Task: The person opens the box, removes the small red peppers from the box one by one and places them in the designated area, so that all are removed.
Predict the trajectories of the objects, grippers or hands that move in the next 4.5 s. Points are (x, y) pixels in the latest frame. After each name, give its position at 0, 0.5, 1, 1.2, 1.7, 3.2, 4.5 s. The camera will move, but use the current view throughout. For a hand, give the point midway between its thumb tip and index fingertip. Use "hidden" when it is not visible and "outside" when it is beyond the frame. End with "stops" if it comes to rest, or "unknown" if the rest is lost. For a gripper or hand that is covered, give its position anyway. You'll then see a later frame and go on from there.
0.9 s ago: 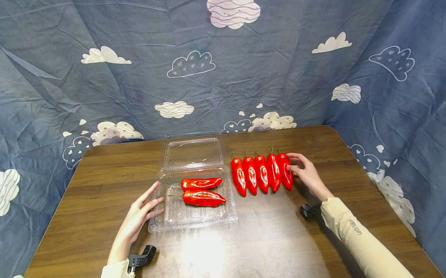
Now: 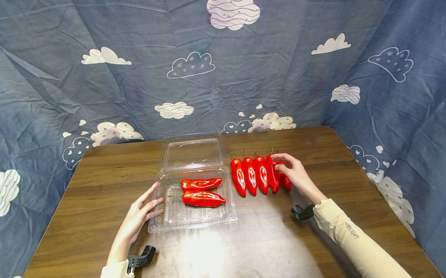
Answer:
right hand: (279, 161) (259, 168) (242, 172) (235, 174) (222, 180) (206, 200) (207, 205)

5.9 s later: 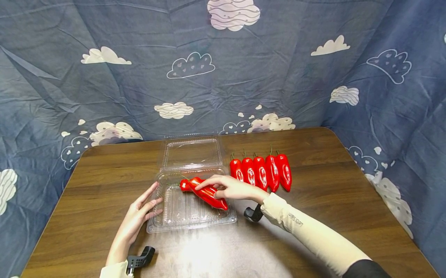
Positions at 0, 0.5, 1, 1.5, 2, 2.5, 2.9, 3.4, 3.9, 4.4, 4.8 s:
red pepper: (208, 194) (216, 190) (225, 185) (235, 182) (243, 179) (252, 180) (259, 178) (268, 174) (276, 171) (280, 169) (286, 166)
right hand: (214, 191) (220, 186) (228, 182) (237, 177) (246, 174) (253, 174) (261, 172) (269, 168) (277, 164) (284, 161) (290, 159)

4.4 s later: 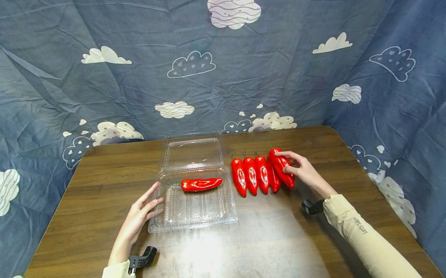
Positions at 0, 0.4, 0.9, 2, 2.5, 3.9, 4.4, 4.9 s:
red pepper: (282, 168) (287, 165) (295, 164) (298, 169) stops
right hand: (285, 161) (291, 158) (300, 157) (302, 162) (301, 161) (280, 159) (263, 166) (251, 170)

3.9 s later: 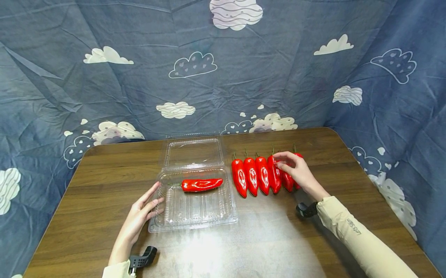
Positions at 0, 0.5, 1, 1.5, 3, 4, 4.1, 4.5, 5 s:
red pepper: (201, 185) (201, 185) (201, 185) (201, 185) (200, 185) (199, 194) (199, 194) (199, 197) (198, 200)
right hand: (280, 160) (264, 167) (251, 171) (240, 170) (206, 182) (202, 192) (202, 192) (203, 198) (205, 196)

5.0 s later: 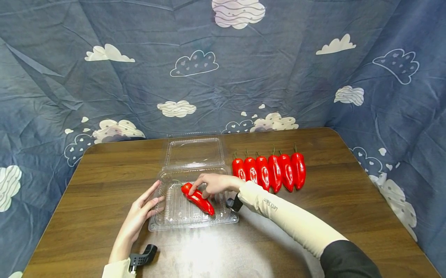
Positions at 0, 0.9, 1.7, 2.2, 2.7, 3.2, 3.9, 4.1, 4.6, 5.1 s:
red pepper: (199, 199) (201, 193) (214, 183) (223, 179) (233, 176) (244, 176) (258, 175) (263, 174) (273, 172) (283, 170)
right hand: (205, 196) (206, 192) (219, 178) (228, 174) (239, 169) (247, 170) (263, 169) (268, 167) (277, 165) (288, 164)

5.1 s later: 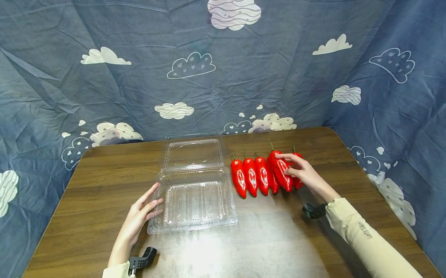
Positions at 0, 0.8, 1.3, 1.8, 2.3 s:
red pepper: (282, 171) (300, 168) (310, 167) (312, 169) hidden
right hand: (286, 164) (304, 160) (316, 158) (317, 161) unknown

